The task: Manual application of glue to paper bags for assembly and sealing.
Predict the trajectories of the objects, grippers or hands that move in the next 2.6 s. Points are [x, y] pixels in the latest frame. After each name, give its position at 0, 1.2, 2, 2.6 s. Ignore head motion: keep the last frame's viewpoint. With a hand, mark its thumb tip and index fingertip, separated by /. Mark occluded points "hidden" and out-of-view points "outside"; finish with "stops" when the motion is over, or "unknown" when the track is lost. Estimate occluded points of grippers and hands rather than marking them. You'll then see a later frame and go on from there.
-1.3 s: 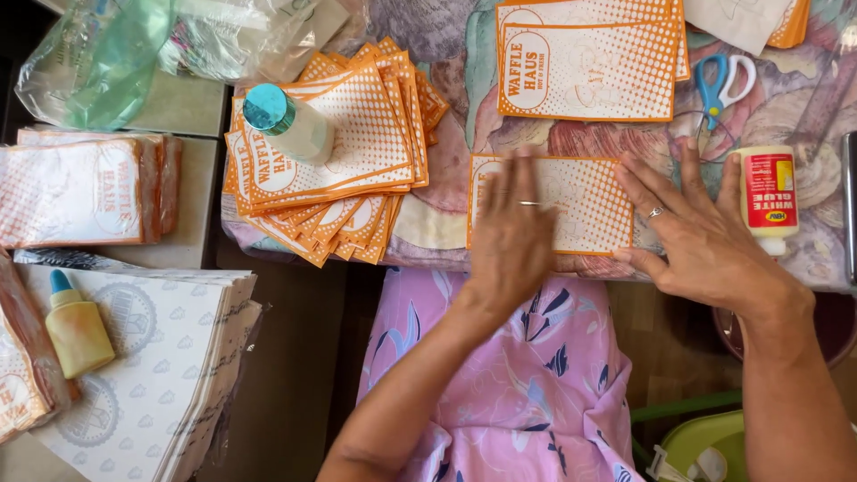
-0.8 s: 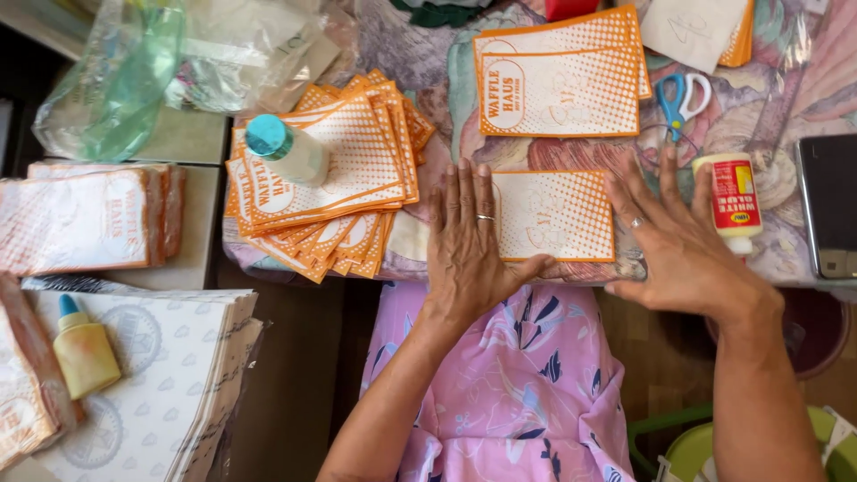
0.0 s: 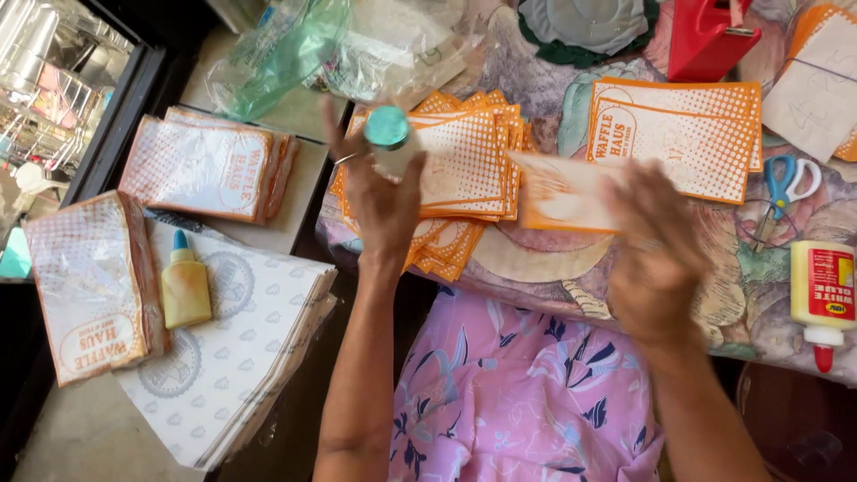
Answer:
orange and white Waffle Haus paper bag: [587, 195] [465, 159] stops
small bottle with teal cap: [392, 142] [421, 147] stops
orange and white Waffle Haus paper bag: [669, 151] [671, 140] [644, 253] [662, 247]
left hand: [424, 157]/[333, 104] [602, 250]/[614, 233] [609, 262]/[613, 255] [626, 273]/[604, 288]
right hand: [639, 214]/[610, 185] [661, 188]/[663, 158] [697, 293]/[696, 274] [703, 315]/[666, 260]

